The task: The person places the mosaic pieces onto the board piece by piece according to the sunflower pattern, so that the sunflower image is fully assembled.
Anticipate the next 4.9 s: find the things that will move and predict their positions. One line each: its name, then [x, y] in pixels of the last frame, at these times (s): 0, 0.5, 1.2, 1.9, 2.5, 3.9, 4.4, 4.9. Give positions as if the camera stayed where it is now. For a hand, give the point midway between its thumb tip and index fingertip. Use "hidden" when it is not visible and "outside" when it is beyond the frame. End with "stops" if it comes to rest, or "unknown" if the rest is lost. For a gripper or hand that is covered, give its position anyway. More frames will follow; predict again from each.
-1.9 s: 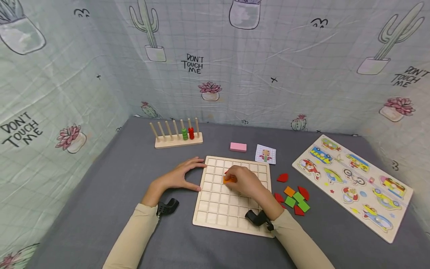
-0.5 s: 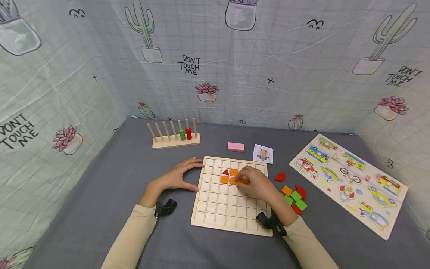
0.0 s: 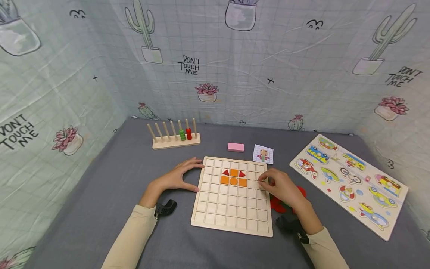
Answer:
orange square tile: [287, 191] [287, 191] [285, 189] [281, 187] [258, 188] [232, 190] stops
right hand: [258, 184] [278, 183] [279, 190] [275, 188] [252, 191] [231, 193] [240, 190] [260, 186]

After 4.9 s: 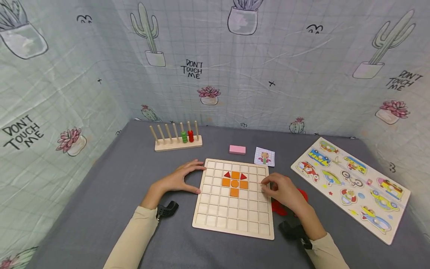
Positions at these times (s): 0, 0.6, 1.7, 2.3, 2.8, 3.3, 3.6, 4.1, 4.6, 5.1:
red triangle tile: hidden [282, 184] [283, 186] [282, 187] [279, 186] [264, 191] [255, 191] [247, 193] [243, 194] [243, 193]
right hand: [261, 188] [275, 187] [281, 187] [278, 190] [274, 188] [260, 193] [251, 196] [243, 197] [242, 195] [249, 194]

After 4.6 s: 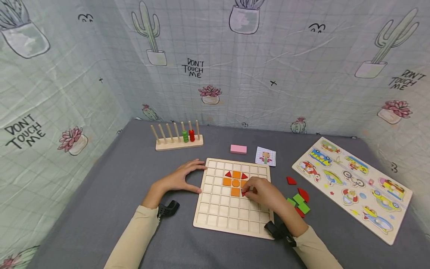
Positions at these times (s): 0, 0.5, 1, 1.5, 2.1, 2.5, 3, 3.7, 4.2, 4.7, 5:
red triangle tile: [301, 191] [301, 191] hidden hidden [301, 190] [298, 189] [298, 188] [290, 187] [276, 188] [255, 190] [242, 191]
right hand: [243, 195] [250, 194] [272, 193] [291, 191] [298, 192] [292, 192] [292, 191] [286, 190] [271, 190] [250, 194] [238, 194]

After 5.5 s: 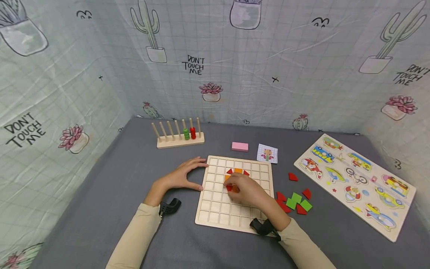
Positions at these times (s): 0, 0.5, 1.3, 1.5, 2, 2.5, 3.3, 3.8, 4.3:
right hand: [225, 191] [224, 191] [230, 191] [235, 191] [255, 190] [275, 190] [284, 203] [285, 201] [285, 199]

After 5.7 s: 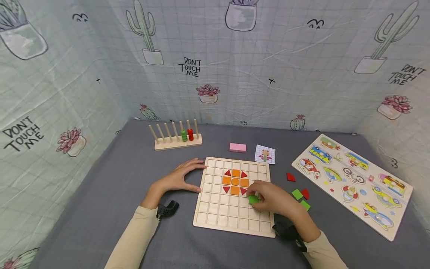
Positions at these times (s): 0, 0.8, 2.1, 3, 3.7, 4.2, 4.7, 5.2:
green square tile: [253, 199] [238, 201] [234, 200] stops
red quarter-circle tile: [278, 196] [278, 196] hidden [277, 193] [278, 190] [263, 193] [247, 201] [244, 203]
right hand: [249, 202] [237, 205] [259, 197] [273, 195] [274, 192] [260, 196] [245, 204] [244, 207]

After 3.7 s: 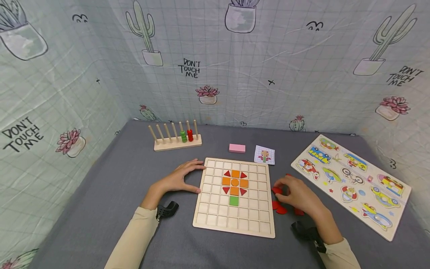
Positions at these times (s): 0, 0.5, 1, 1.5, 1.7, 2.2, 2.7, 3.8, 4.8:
red quarter-circle tile: [277, 191] [263, 194] [247, 201] stops
red quarter-circle tile: [275, 205] hidden hidden hidden hidden hidden [276, 203] [277, 195] [273, 195]
right hand: [274, 193] [260, 197] [245, 205] [244, 207] [244, 207] [260, 199] [271, 204] [273, 197] [269, 197]

